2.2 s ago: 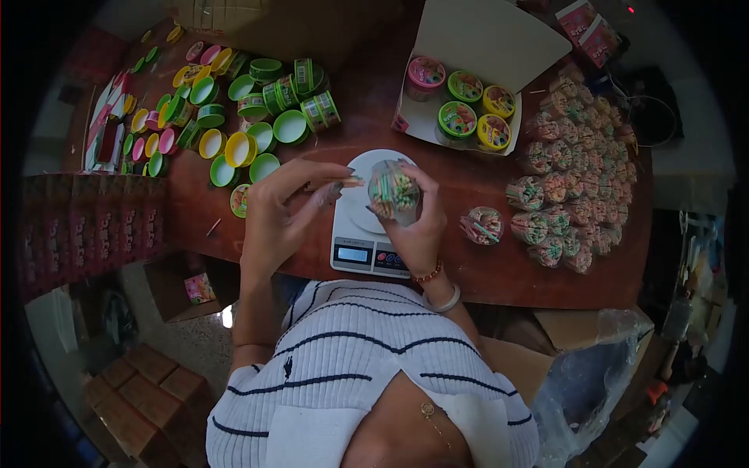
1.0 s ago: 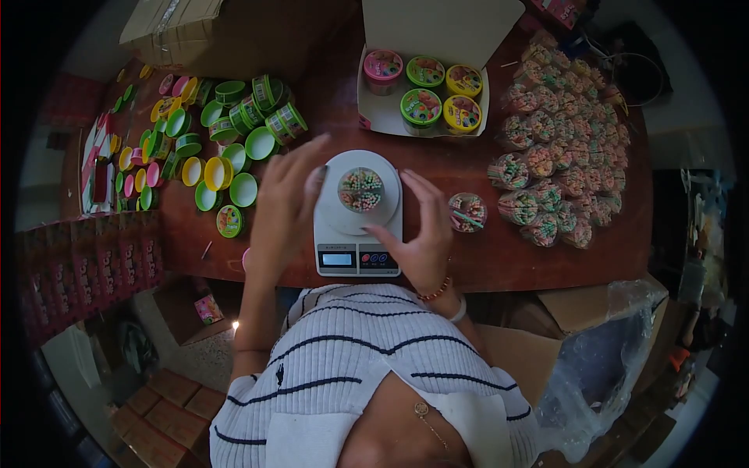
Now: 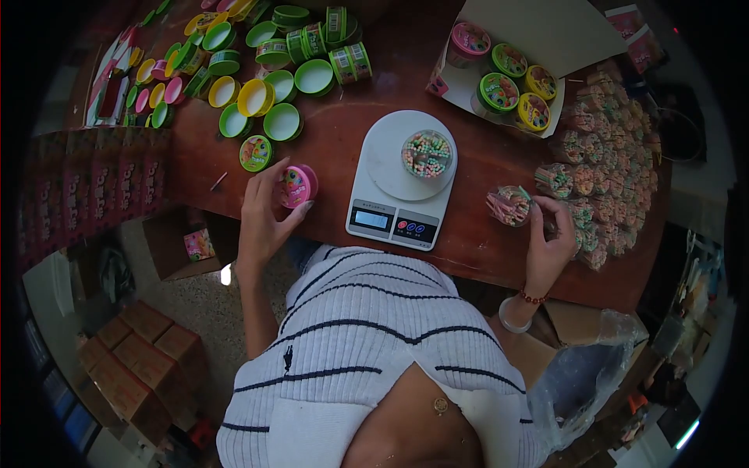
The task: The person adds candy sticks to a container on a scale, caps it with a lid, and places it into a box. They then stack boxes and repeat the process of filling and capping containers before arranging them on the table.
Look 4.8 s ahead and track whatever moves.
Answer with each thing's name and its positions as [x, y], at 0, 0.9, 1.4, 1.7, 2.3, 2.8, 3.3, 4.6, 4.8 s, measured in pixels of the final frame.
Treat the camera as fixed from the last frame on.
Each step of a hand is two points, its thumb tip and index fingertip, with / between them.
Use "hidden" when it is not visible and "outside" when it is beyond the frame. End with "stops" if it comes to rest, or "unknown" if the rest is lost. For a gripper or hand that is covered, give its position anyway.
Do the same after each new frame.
pink lid: [296, 186] [310, 152] hidden hidden hidden [306, 150] stops
left hand: [306, 205]/[287, 160] [321, 167]/[312, 127] unknown
right hand: [534, 207]/[538, 200] [427, 165]/[424, 158] [424, 165]/[420, 158] [422, 167]/[416, 157] [448, 164]/[447, 157] [445, 165]/[450, 163] [451, 166]/[455, 162] [441, 169]/[449, 165] [441, 170]/[450, 165]

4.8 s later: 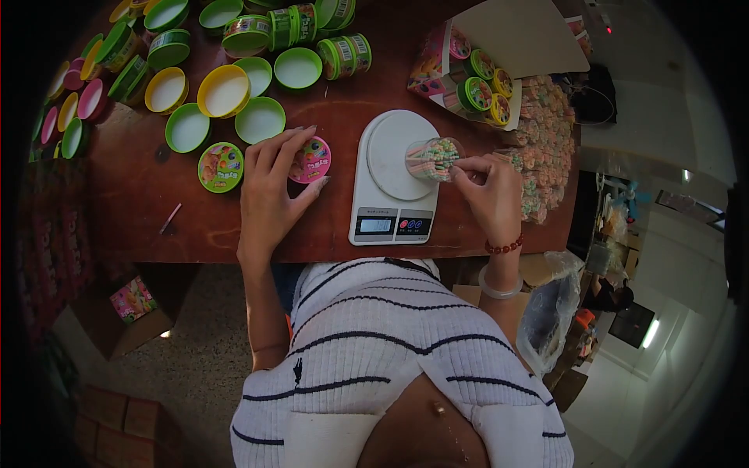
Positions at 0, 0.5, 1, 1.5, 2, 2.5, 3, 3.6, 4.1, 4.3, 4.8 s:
clear tub of candy sticks: [433, 159] [433, 159] [433, 159] [433, 159] [433, 159] [468, 175] [507, 160] [478, 167] [519, 170] [504, 220] [501, 216]
pink lid: [309, 160] [309, 160] [309, 161] [308, 161] [328, 156] [453, 162] [467, 145] [478, 150] [492, 153] [499, 227] [506, 224]
right hand: [456, 170]/[460, 165] [458, 167]/[460, 167] [458, 165]/[461, 162] [529, 195]/[530, 191] [477, 191]/[501, 161] [442, 194]/[474, 148] [540, 170]/[509, 134] [516, 151]/[467, 136] [543, 189]/[520, 148] [505, 194]/[480, 183] [490, 205]/[471, 188]

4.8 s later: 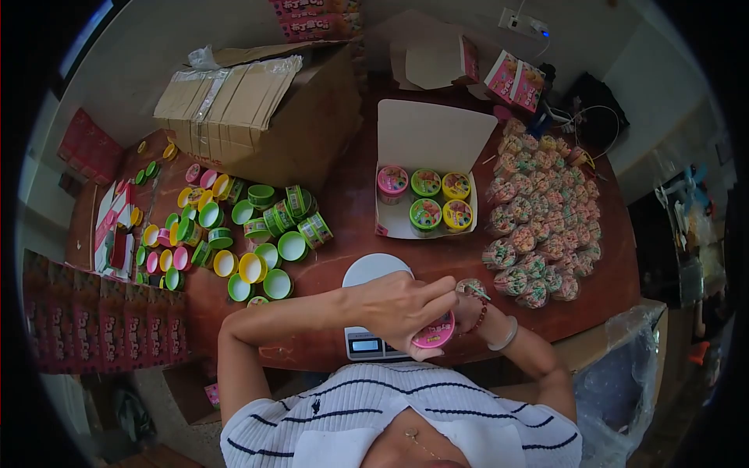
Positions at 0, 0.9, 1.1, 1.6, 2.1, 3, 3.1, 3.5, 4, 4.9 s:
clear tub of candy sticks: [438, 322] [385, 228] [377, 213] hidden hidden hidden hidden hidden hidden hidden
pink lid: [433, 329] [385, 220] [377, 204] [377, 204] hidden hidden hidden hidden hidden hidden
pink candy display box: [426, 195] [411, 191] [409, 189] [408, 197] [400, 213] [399, 206] [403, 202] [403, 201] [406, 201] [398, 207]
left hand: [435, 349]/[439, 307] [392, 189]/[375, 167] [352, 170]/[371, 169] [361, 183]/[371, 157] [356, 231]/[365, 197] [354, 216]/[350, 194] [354, 218]/[346, 204] [356, 216]/[343, 208] [374, 223]/[385, 180] [365, 238]/[374, 196]
right hand: [422, 316]/[405, 305] [414, 205]/[438, 179] [451, 183]/[445, 177] [454, 190]/[451, 170] [450, 245]/[452, 208] [451, 231]/[455, 202] [451, 231]/[455, 204] [450, 234]/[455, 208] [440, 232]/[445, 200] [425, 242]/[431, 189]

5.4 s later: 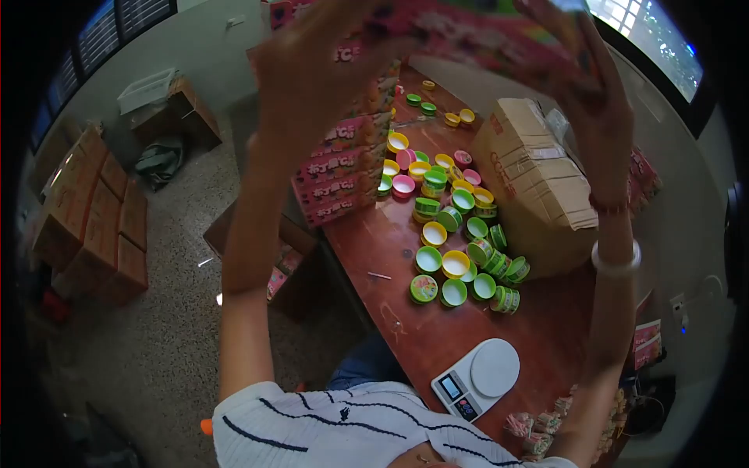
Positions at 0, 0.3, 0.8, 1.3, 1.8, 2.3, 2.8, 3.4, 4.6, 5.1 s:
pink candy display box: [480, 33] outside [344, 3] hidden hidden hidden hidden hidden hidden hidden
partly filled clear tub of candy sticks: [520, 426] [520, 426] [520, 426] [520, 426] [520, 426] [520, 426] [520, 426] [554, 402] [545, 400] [554, 397]
clear tub of candy sticks: hidden hidden hidden hidden hidden hidden [531, 463] [527, 464] [511, 367] [511, 367]
yellow lid: [455, 264] [455, 264] [455, 264] [455, 264] [455, 264] [455, 264] [455, 264] [455, 264] [463, 325] [512, 339]
left hand: [400, 59]/outside outside [304, 16]/outside [310, 95]/[261, 53] [308, 118]/[270, 86] [313, 198]/[273, 182] [510, 376]/[538, 357] [549, 400]/[579, 389] [447, 336]/[454, 321] [545, 398]/[574, 385]
right hand: [556, 84]/[572, 33] outside outside [459, 55]/[451, 47] [548, 248]/[543, 212] [624, 363]/[627, 337] outside [521, 459]/[537, 467] [535, 407]/[564, 398] [564, 398]/[572, 388]

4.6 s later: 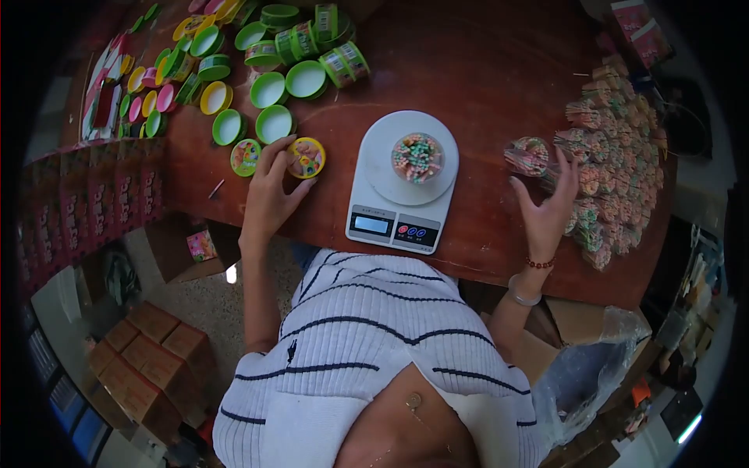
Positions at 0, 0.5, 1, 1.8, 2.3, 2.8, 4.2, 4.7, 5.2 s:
partly filled clear tub of candy sticks: [529, 158] [536, 158] [546, 144] [518, 124] [518, 124] [515, 123] [534, 113] [516, 117] [516, 117]
small bunch of candy sticks: hidden hidden hidden [554, 122] [438, 147] hidden hidden hidden hidden
small bunch of candy sticks: hidden hidden hidden hidden hidden hidden hidden [560, 129] [430, 152]
left hand: [309, 181]/[292, 165] [512, 179]/[554, 141] [550, 159]/[556, 103] [542, 117]/[552, 89] [438, 146]/[447, 138] [419, 159]/[436, 149] [519, 125]/[530, 92] [547, 127]/[554, 113] [421, 155]/[428, 148]
right hand: [519, 177]/[558, 149] [552, 163]/[558, 133] [589, 150]/[575, 114] [565, 124]/[588, 103] [543, 138]/[552, 117] [503, 128]/[541, 97] [562, 115]/[579, 92] [598, 123]/[597, 90] [568, 155]/[558, 113]

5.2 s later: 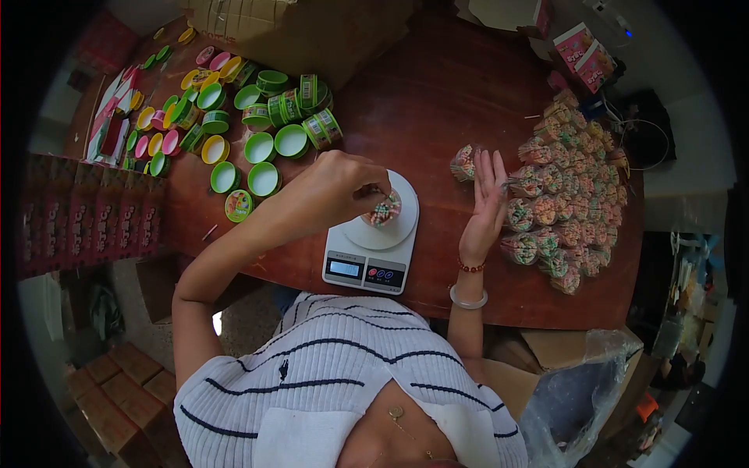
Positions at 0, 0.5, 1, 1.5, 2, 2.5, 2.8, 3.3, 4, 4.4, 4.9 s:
partly filled clear tub of candy sticks: [467, 164] [467, 164] [467, 164] [467, 164] [454, 154] [488, 171] [491, 165] [478, 174] stops
clear tub of candy sticks: [382, 207] [382, 207] [382, 207] [382, 207] [382, 207] [382, 207] [382, 207] [382, 207] [382, 207] [386, 191] [388, 187]
yellow lid: [297, 207] [297, 207] [290, 209] [285, 195] [297, 214] [297, 214] [297, 214] [297, 214] [297, 214] [297, 214] hidden
small bunch of candy sticks: hidden hidden hidden hidden hidden hidden hidden [506, 158] [457, 130] [357, 159] [365, 176]
left hand: [377, 197]/[383, 192] [382, 209]/[382, 207] [294, 214]/[305, 178] [290, 214]/[287, 171] [374, 160]/[386, 114] [472, 179]/[502, 150] [480, 179]/[486, 148] [500, 158]/[500, 151] [449, 120]/[462, 129] [342, 159]/[354, 148] [353, 182]/[360, 170]
right hand: [506, 185]/[497, 152] [505, 195]/[487, 166] [509, 204]/[491, 180] [463, 193]/[449, 172] [462, 146]/[469, 129] [513, 165]/[498, 142] [505, 163]/[518, 140] [524, 155]/[535, 131] [441, 179]/[497, 141] [370, 206]/[402, 167] [369, 199]/[404, 164]

